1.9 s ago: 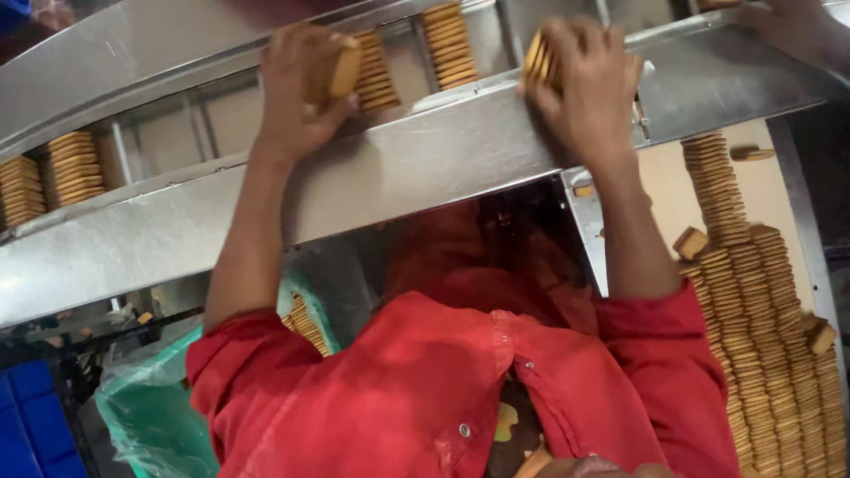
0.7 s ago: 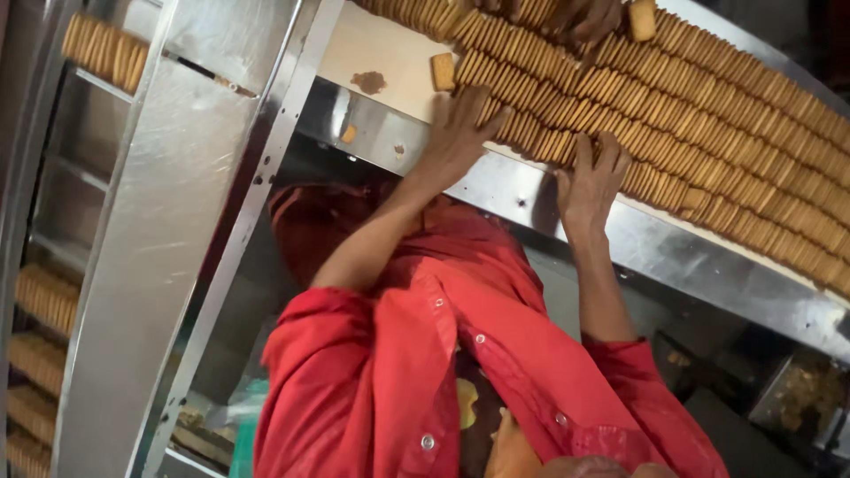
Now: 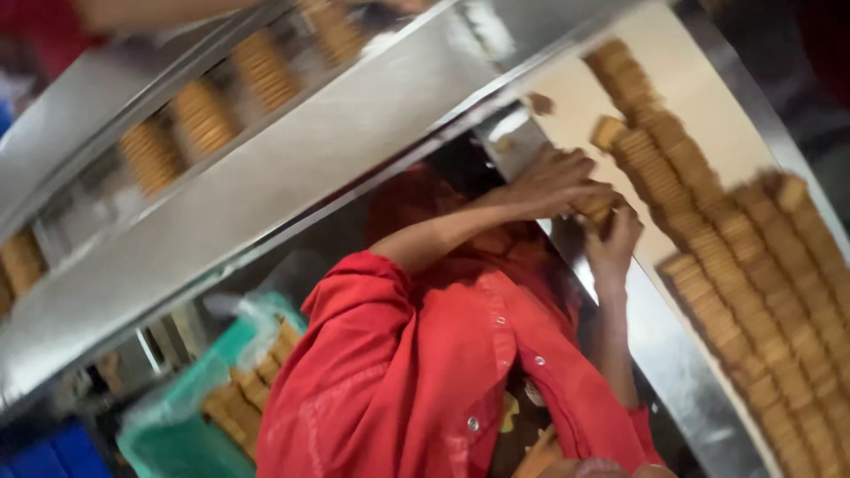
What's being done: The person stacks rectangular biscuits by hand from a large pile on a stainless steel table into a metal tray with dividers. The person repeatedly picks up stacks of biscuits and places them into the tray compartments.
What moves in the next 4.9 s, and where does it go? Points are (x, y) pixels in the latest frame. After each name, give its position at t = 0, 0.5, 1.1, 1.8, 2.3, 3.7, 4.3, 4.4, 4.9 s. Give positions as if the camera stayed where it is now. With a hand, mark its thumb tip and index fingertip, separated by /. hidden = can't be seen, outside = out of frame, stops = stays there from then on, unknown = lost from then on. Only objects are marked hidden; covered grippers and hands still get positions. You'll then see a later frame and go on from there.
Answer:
stack of biscuits: (564, 194) (317, 81) (199, 76) hidden hidden hidden hidden hidden hidden
stack of biscuits: (596, 208) (441, 81) outside hidden hidden hidden hidden hidden hidden
stack of biscuits: hidden hidden hidden hidden (598, 121) (232, 53) (248, 41) (248, 41) hidden
stack of biscuits: hidden hidden hidden hidden (636, 168) (266, 83) (268, 14) hidden hidden
left hand: (580, 207)/(613, 185) (328, 86)/(322, 38) (202, 91)/(181, 51) (495, 211)/(524, 165) (571, 127)/(602, 89) (242, 70)/(238, 30) (307, 111)/(307, 66) (379, 158)/(390, 122) (564, 234)/(606, 202)
right hand: (575, 214)/(608, 187) (420, 121)/(442, 60) (266, 28)/outside (475, 201)/(492, 162) (663, 181)/(677, 178) (298, 95)/(290, 30) (392, 94)/(392, 51) (410, 141)/(419, 96) (604, 273)/(658, 263)

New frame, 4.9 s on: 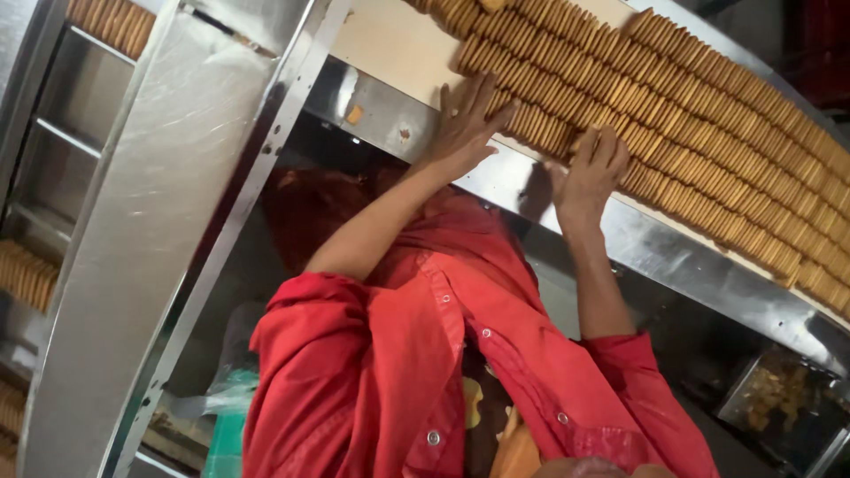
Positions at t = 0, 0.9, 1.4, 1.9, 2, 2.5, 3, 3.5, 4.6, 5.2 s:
stack of biscuits: (507, 114) (473, 135) (248, 102) (51, 229) (45, 230) (12, 196) hidden hidden hidden hidden
stack of biscuits: (558, 138) (506, 143) (382, 99) (47, 158) (53, 133) (69, 109) hidden hidden hidden hidden
stack of biscuits: hidden hidden hidden hidden hidden hidden (489, 73) (410, 120) (44, 142) hidden
stack of biscuits: hidden hidden hidden hidden hidden hidden (533, 96) (443, 118) hidden hidden
left hand: (495, 152)/(514, 102) (494, 163)/(503, 120) (273, 115)/(243, 76) (94, 225)/(70, 217) (75, 222)/(48, 209) (343, 218)/(343, 184) (474, 101)/(490, 56) (443, 146)/(437, 96) (137, 128)/(113, 97) (471, 199)/(488, 153)
right hand: (548, 168)/(587, 132) (505, 171)/(524, 127) (376, 129)/(385, 66) (86, 171)/(45, 121) (86, 137)/(73, 97) (337, 203)/(325, 161) (544, 113)/(562, 83) (450, 137)/(447, 96) outside (501, 218)/(521, 173)

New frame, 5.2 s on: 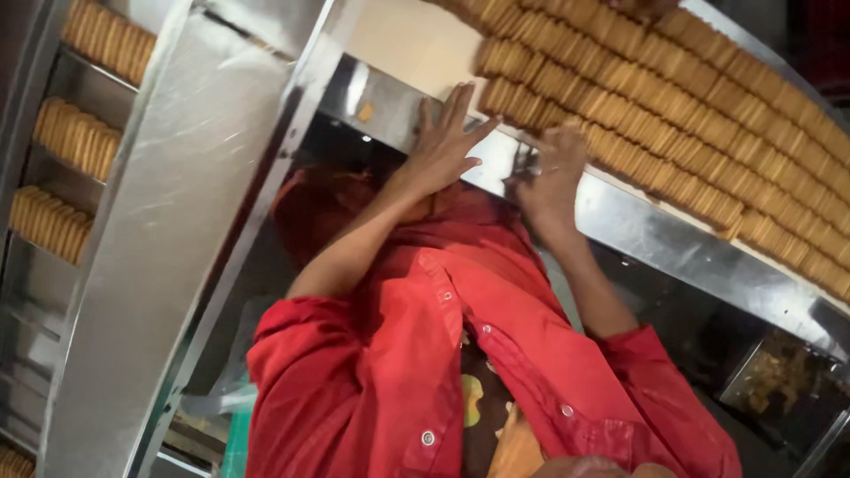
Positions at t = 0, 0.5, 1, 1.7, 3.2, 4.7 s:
stack of biscuits: (502, 100) (507, 140) (409, 124) (24, 274) hidden hidden
stack of biscuits: (551, 121) (547, 151) (532, 137) hidden hidden hidden
left hand: (481, 162)/(499, 115) (505, 164)/(517, 115) (442, 148)/(465, 135) (62, 274)/outside (455, 144)/(454, 106) (350, 300)/(344, 265)
right hand: (509, 184)/(530, 138) (562, 178)/(569, 135) (509, 148)/(530, 105) (146, 51)/(163, 45) (444, 153)/(449, 103) (386, 260)/(374, 216)

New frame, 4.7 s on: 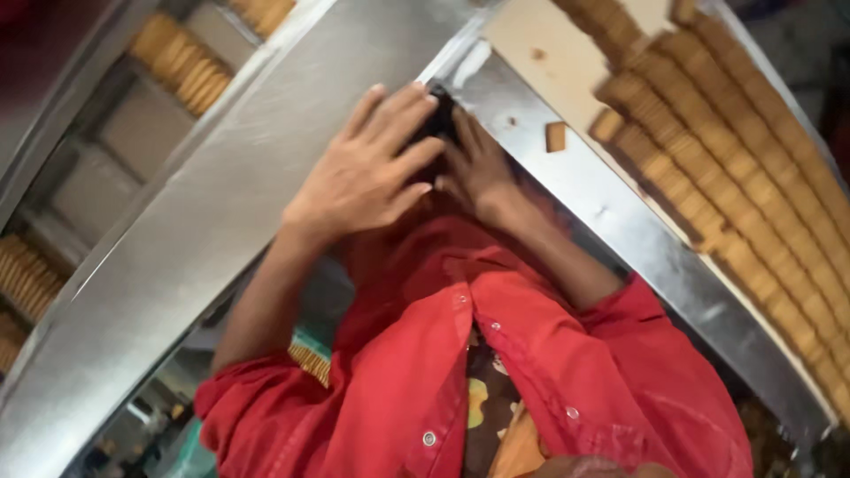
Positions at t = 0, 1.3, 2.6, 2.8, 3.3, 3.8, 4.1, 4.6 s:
stack of biscuits: hidden (580, 148) (157, 165) (164, 137) hidden hidden hidden hidden
stack of biscuits: hidden (627, 177) (176, 84) (244, 55) hidden hidden hidden hidden
stack of biscuits: hidden hidden hidden hidden (600, 86) (562, 137) (515, 139) (319, 158)
stack of biscuits: hidden hidden hidden hidden (641, 123) (605, 152) (546, 144) (421, 178)
left hand: (426, 185)/(432, 145) (549, 154)/(568, 115) (187, 166)/(162, 148) (165, 154)/(127, 116) (554, 186)/(584, 153) (540, 156)/(560, 110) (533, 168)/(542, 116) (349, 168)/(328, 127)
right hand: (438, 182)/(439, 134) (640, 203)/(657, 175) (185, 108)/(166, 54) (236, 84)/(265, 43) (547, 199)/(579, 154) (597, 163)/(627, 132) (548, 157)/(548, 122) (424, 185)/(430, 124)

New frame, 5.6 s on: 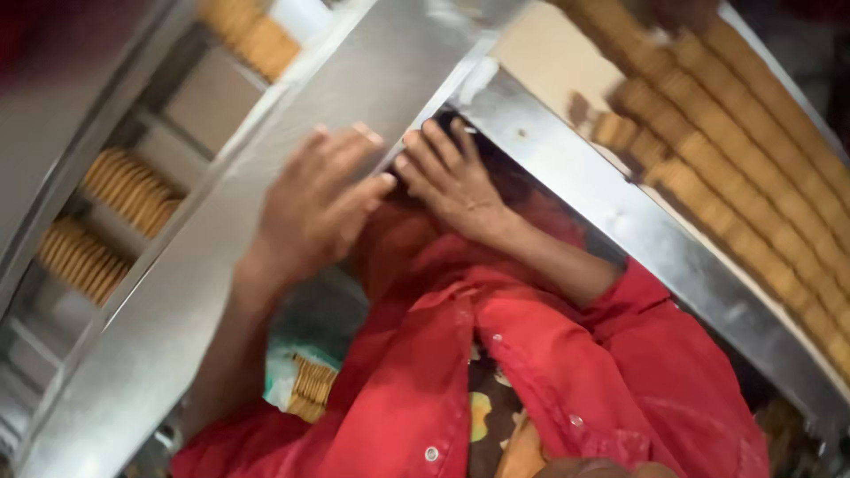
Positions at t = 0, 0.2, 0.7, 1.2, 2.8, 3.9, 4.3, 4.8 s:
stack of biscuits: (619, 133) (619, 133) (629, 139) (626, 150) (79, 290) hidden hidden hidden
stack of biscuits: hidden (685, 168) (684, 159) (668, 158) hidden hidden hidden hidden
stack of biscuits: hidden hidden hidden hidden hidden (580, 104) (501, 123) (293, 145)
stack of biscuits: hidden hidden hidden hidden hidden (622, 125) (530, 125) (438, 130)
left hand: (369, 195)/(383, 175) (513, 201)/(542, 151) (578, 161)/(601, 118) (578, 175)/(603, 122) (133, 272)/(116, 261) (561, 132)/(589, 88) (526, 154)/(532, 103) (310, 160)/(291, 123)
right hand: (414, 187)/(402, 156) (521, 197)/(534, 150) (644, 184)/(685, 152) (617, 191)/(655, 143) outside (641, 143)/(655, 119) (530, 146)/(540, 106) (433, 172)/(433, 108)

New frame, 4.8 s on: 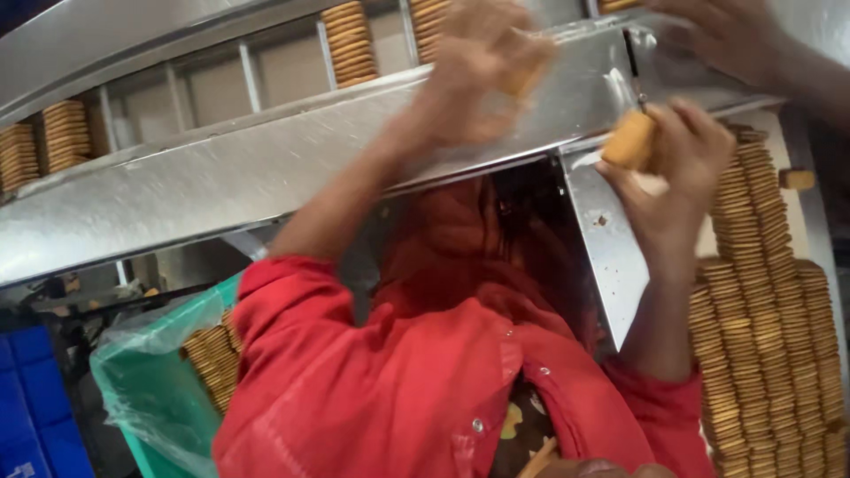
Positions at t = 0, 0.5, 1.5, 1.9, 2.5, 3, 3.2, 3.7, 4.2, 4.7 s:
stack of biscuits: (526, 69) (401, 31) hidden hidden hidden hidden hidden hidden hidden hidden
stack of biscuits: hidden hidden (700, 299) (661, 274) (652, 213) (364, 63) (374, 60) hidden hidden hidden
stack of biscuits: hidden hidden (717, 348) (674, 305) (669, 269) (450, 103) (462, 10) hidden hidden hidden
stack of biscuits: hidden hidden hidden hidden hidden hidden hidden hidden (724, 264) (655, 235)
left hand: (523, 91)/(546, 50) (426, 88)/(441, 55) (659, 280)/(709, 275) (630, 271)/(679, 251) (663, 252)/(699, 248) (376, 83)/(381, 41) (392, 79)/(398, 31) (510, 226)/(536, 193) (682, 246)/(744, 230) (629, 248)/(669, 215)
right hand: (595, 172)/(650, 119) outside/(663, 4) (696, 369)/(751, 365) (670, 331)/(716, 313) (650, 276)/(678, 246) (437, 132)/(452, 63) (447, 24)/outside (519, 223)/(548, 179) (715, 312)/(761, 306) (660, 249)/(690, 227)

